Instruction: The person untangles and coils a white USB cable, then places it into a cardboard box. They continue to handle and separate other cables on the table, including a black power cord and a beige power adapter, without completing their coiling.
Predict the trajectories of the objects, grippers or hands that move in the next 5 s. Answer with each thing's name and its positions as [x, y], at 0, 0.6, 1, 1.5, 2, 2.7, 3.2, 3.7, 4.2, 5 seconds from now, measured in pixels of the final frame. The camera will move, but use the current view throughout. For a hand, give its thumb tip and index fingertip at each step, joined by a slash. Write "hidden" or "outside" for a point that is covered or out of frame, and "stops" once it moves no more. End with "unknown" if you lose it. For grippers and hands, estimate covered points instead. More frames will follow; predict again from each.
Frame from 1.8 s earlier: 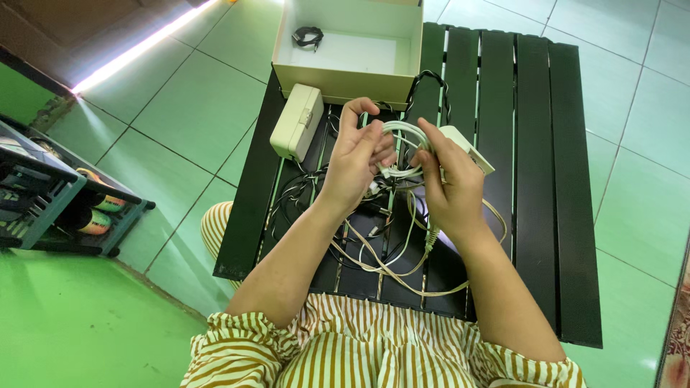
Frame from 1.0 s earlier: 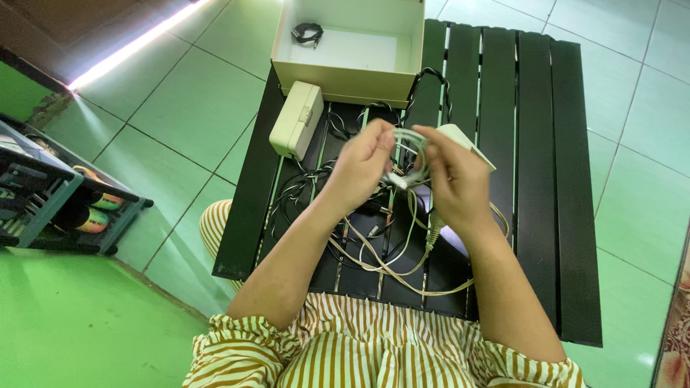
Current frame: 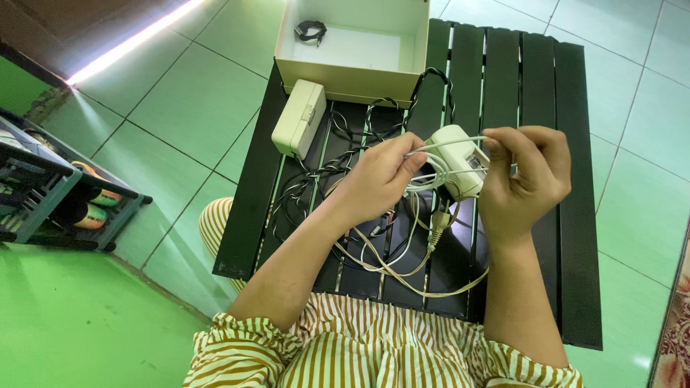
white USB cable: [425, 166] [416, 154] [406, 138] [417, 147] [414, 152] [403, 132] [407, 154] stops
left hand: [425, 155]/[421, 154] [401, 132]/[405, 142] [374, 118]/[390, 126] [395, 131]/[413, 122] [404, 133]/[408, 142] [371, 115]/[384, 133] [408, 141]/[406, 106] [421, 154]/[421, 146] [417, 142]/[413, 135] [411, 138]/[406, 134]
right hand: [491, 132]/[490, 137] [475, 137]/[475, 133] [424, 154]/[434, 121] [439, 144]/[442, 118] [440, 147]/[439, 131] [409, 165]/[431, 146] [428, 154]/[432, 141] [422, 157]/[438, 143] [427, 152]/[433, 143] [425, 151]/[424, 127]

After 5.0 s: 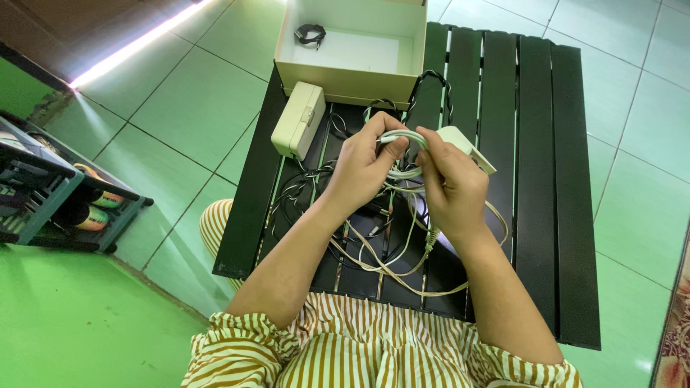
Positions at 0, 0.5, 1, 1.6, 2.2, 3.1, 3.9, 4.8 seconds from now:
white USB cable: [403, 154] [404, 165] [407, 165] [404, 170] [393, 142] [392, 130] [412, 147] [375, 122]
left hand: [407, 138]/[402, 134] [404, 147]/[403, 145] [401, 148]/[412, 148] [402, 134]/[410, 156] [368, 111]/[375, 134] [366, 111]/[373, 126] [380, 119]/[386, 145] [336, 98]/[345, 122]
right hand: [421, 151]/[420, 127] [421, 159]/[413, 136] [427, 155]/[420, 134] [420, 158]/[415, 138] [450, 140]/[449, 137] [451, 150]/[451, 141] [403, 173]/[431, 144] [473, 138]/[472, 134]

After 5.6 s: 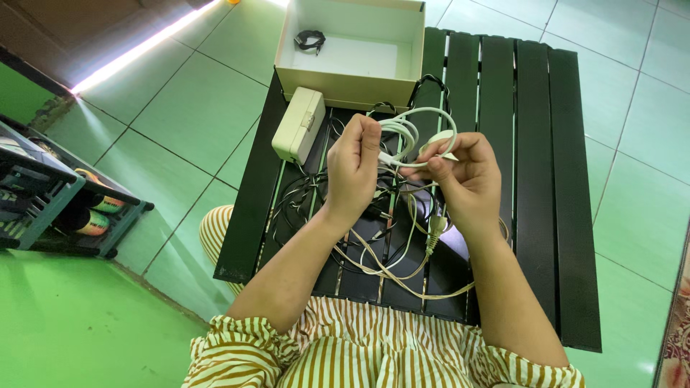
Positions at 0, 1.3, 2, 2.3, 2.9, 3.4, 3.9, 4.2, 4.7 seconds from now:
white USB cable: [402, 137] [333, 108] [371, 130] [363, 127] [393, 144] [375, 129] [410, 125] [416, 131] [428, 130]
left hand: [375, 124]/[376, 137] [291, 97]/[315, 108] [331, 104]/[347, 125] [321, 101]/[336, 126] [359, 114]/[368, 140] [332, 109]/[354, 128] [374, 125]/[388, 139] [385, 132]/[399, 138] [396, 138]/[410, 150]
right hand: [433, 158]/[443, 149] [421, 159]/[422, 144] [407, 178]/[405, 169] [429, 162]/[427, 158] [391, 193]/[389, 158] [401, 178]/[392, 175] [435, 158]/[433, 153] [435, 158]/[438, 153] [454, 154]/[459, 153]

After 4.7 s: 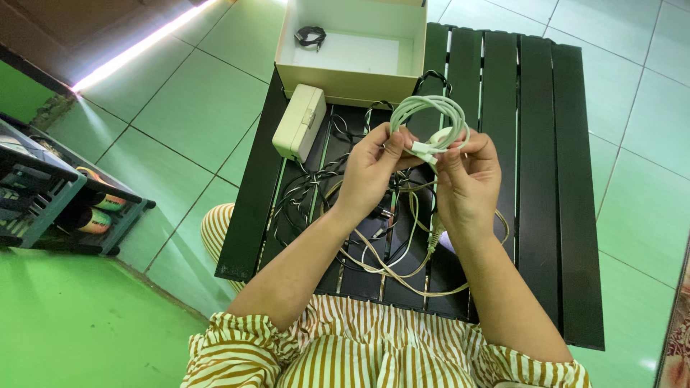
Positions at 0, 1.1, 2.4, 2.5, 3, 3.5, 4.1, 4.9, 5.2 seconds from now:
white USB cable: [427, 126] [416, 146] [410, 141] [409, 143] [418, 133] [418, 133] [411, 141] [404, 150] [405, 149]
left hand: [395, 134]/[410, 146] [409, 154]/[397, 130] [390, 129]/[402, 101] [390, 130]/[404, 104] [377, 122]/[391, 100] [397, 146]/[400, 101] [410, 174]/[406, 105] [389, 138]/[389, 120] [395, 136]/[390, 114]
right hand: [453, 150]/[459, 149] [418, 161]/[443, 136] [426, 153]/[433, 118] [423, 154]/[429, 120] [439, 144]/[448, 111] [439, 144]/[446, 113] [431, 152]/[437, 121] [424, 155]/[426, 125] [426, 154]/[426, 125]

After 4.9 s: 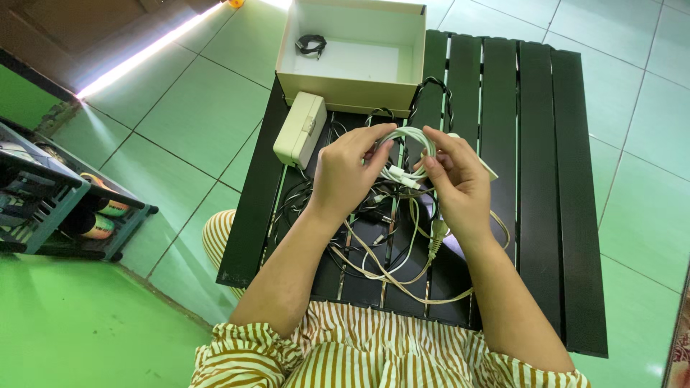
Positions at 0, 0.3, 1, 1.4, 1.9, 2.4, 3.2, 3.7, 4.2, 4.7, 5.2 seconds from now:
white USB cable: [405, 155] [406, 154] [411, 168] [411, 169] [417, 158] [425, 140] [417, 140] [417, 169] [408, 151] [419, 161] [412, 167]
left hand: [390, 144]/[391, 125] [396, 141]/[392, 120] [401, 159]/[409, 137] [394, 155]/[409, 133] [403, 158]/[412, 130] [403, 156]/[406, 112] [386, 140]/[397, 115] [403, 158]/[418, 140] [396, 148]/[410, 129] [396, 148]/[419, 138] [410, 152]/[406, 144]
right hand: [426, 160]/[427, 130] [427, 160]/[427, 131] [422, 161]/[417, 139] [422, 163]/[418, 142] [437, 154]/[432, 137] [436, 156]/[460, 126] [414, 171]/[445, 130] [430, 158]/[440, 139] [427, 159]/[435, 153] [426, 163]/[430, 158] [420, 164]/[427, 160]

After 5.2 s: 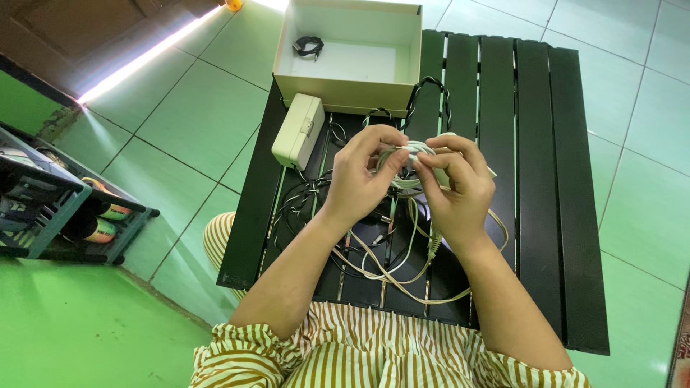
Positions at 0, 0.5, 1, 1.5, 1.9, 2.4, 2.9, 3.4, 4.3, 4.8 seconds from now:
white USB cable: [409, 165] [409, 168] [411, 171] [412, 174] [415, 176] [415, 175] [416, 177] [404, 158] [410, 181] [423, 191]
left hand: [406, 151]/[402, 142] [399, 150]/[400, 143] [401, 155]/[406, 147] [407, 162]/[401, 145] [408, 156]/[400, 151] [404, 156]/[396, 150] [406, 157]/[399, 152] [401, 147]/[393, 134] [401, 173]/[411, 159] [413, 186]/[425, 167]
right hand: [416, 162]/[424, 158] [412, 166]/[424, 164] [421, 163]/[436, 138] [435, 159]/[419, 145] [431, 159]/[426, 151] [437, 153]/[434, 147] [445, 154]/[442, 147] [431, 156]/[440, 129] [447, 163]/[433, 145] [433, 171]/[433, 164]

